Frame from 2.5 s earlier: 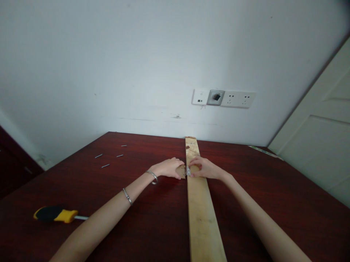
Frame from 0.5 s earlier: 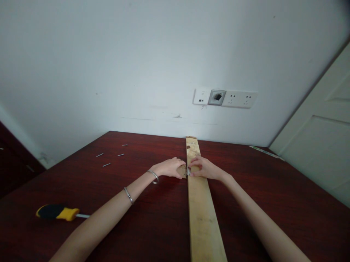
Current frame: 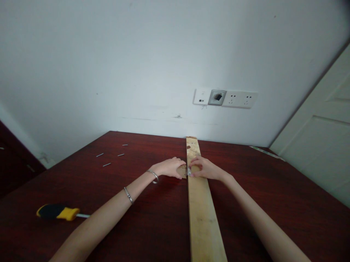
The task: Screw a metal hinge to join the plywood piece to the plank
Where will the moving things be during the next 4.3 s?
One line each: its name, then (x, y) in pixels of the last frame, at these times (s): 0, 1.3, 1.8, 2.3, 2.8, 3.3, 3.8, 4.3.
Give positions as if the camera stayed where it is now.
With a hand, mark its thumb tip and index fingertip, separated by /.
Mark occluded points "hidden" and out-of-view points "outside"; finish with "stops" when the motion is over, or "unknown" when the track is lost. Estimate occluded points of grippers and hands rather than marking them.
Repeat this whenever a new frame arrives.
left hand: (181, 180)/(186, 167) (181, 180)/(186, 169) (182, 180)/(186, 169) (181, 181)/(187, 167) (182, 180)/(187, 165) (181, 177)/(187, 164) (172, 152)/(177, 141) (120, 142)/(123, 139)
right hand: (191, 176)/(189, 168) (191, 175)/(189, 169) (191, 175)/(188, 169) (191, 176)/(188, 169) (191, 168)/(189, 163) (194, 173)/(191, 165) (207, 154)/(204, 155) (209, 155)/(208, 156)

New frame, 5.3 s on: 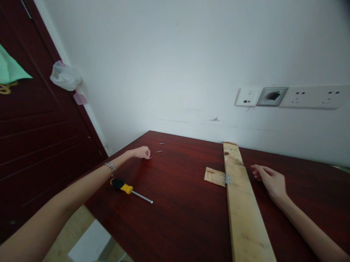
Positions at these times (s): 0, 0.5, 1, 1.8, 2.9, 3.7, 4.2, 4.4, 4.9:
silver screw: (150, 158) (167, 151) (228, 158) (227, 161) (226, 164) (226, 165) (231, 168) (233, 170) (230, 173)
left hand: (148, 159)/(148, 159) (165, 152)/(165, 153) (226, 161)/(225, 162) (225, 163)/(225, 164) (225, 166)/(226, 168) (225, 168)/(226, 169) (223, 167)/(227, 163) (220, 164)/(224, 158) (216, 164)/(224, 159)
right hand: (254, 166)/(252, 167) (256, 164)/(252, 167) (248, 156)/(245, 156) (230, 164)/(227, 162) (228, 165)/(226, 165) (227, 169)/(227, 166) (231, 166)/(230, 165) (233, 169)/(233, 169) (231, 171)/(230, 171)

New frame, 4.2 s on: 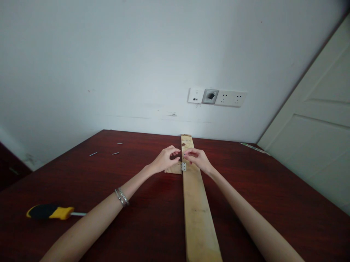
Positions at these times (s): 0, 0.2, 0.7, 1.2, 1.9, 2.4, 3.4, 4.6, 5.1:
silver screw: (115, 153) (115, 153) (115, 153) (115, 153) (115, 153) (115, 153) (115, 154) (178, 147) (182, 152)
left hand: (179, 158)/(182, 154) (176, 156)/(179, 151) (174, 157)/(179, 151) (173, 158)/(179, 152) (172, 158)/(179, 153) (173, 158)/(180, 153) (113, 155)/(113, 156) (177, 150)/(176, 151) (181, 155)/(180, 155)
right hand: (184, 157)/(184, 156) (186, 158)/(187, 158) (185, 160)/(185, 160) (185, 160)/(185, 160) (184, 163)/(185, 162) (191, 154)/(190, 156) (198, 154)/(196, 154) (189, 150)/(187, 149) (181, 155)/(181, 153)

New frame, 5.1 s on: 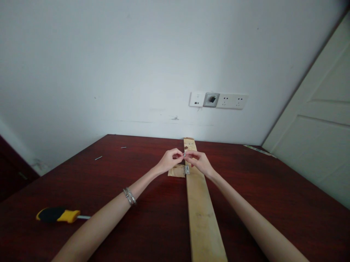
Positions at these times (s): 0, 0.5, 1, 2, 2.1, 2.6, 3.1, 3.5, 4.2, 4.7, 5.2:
silver screw: (184, 155) (184, 157) (187, 164) (187, 171) (187, 171) (187, 172) hidden hidden hidden hidden hidden
left hand: (184, 158)/(183, 159) (184, 160)/(185, 160) (180, 154)/(181, 154) (177, 151)/(178, 153) (177, 152)/(178, 153) (176, 151)/(178, 154) (176, 153)/(179, 154) (176, 151)/(177, 151) (109, 149)/(108, 149) (102, 157)/(97, 158) (94, 166)/(94, 164)
right hand: (184, 158)/(184, 156) (185, 158)/(184, 158) (187, 163)/(188, 164) (188, 171)/(188, 171) (188, 171)/(187, 171) (187, 172)/(187, 172) (189, 173)/(188, 170) (195, 167)/(193, 166) (196, 168)/(195, 170) stops

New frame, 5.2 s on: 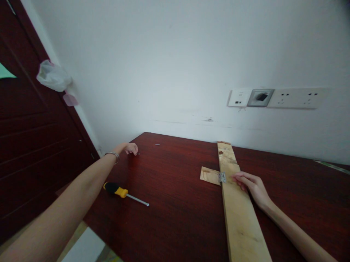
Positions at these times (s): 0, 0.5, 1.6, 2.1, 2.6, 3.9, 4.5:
silver screw: (137, 154) (138, 154) (227, 154) (227, 156) (224, 157) (225, 165) (225, 166)
left hand: (136, 156)/(136, 154) (141, 152)/(139, 153) (227, 160)/(225, 159) (228, 161)/(227, 161) (223, 163)/(224, 160) (213, 187)/(213, 172) (212, 182)/(213, 169)
right hand: (235, 176)/(233, 178) (235, 176)/(232, 178) (236, 166)/(232, 164) (229, 158)/(226, 158) (223, 157)/(223, 159) (223, 164)/(221, 165) (223, 164)/(221, 166)

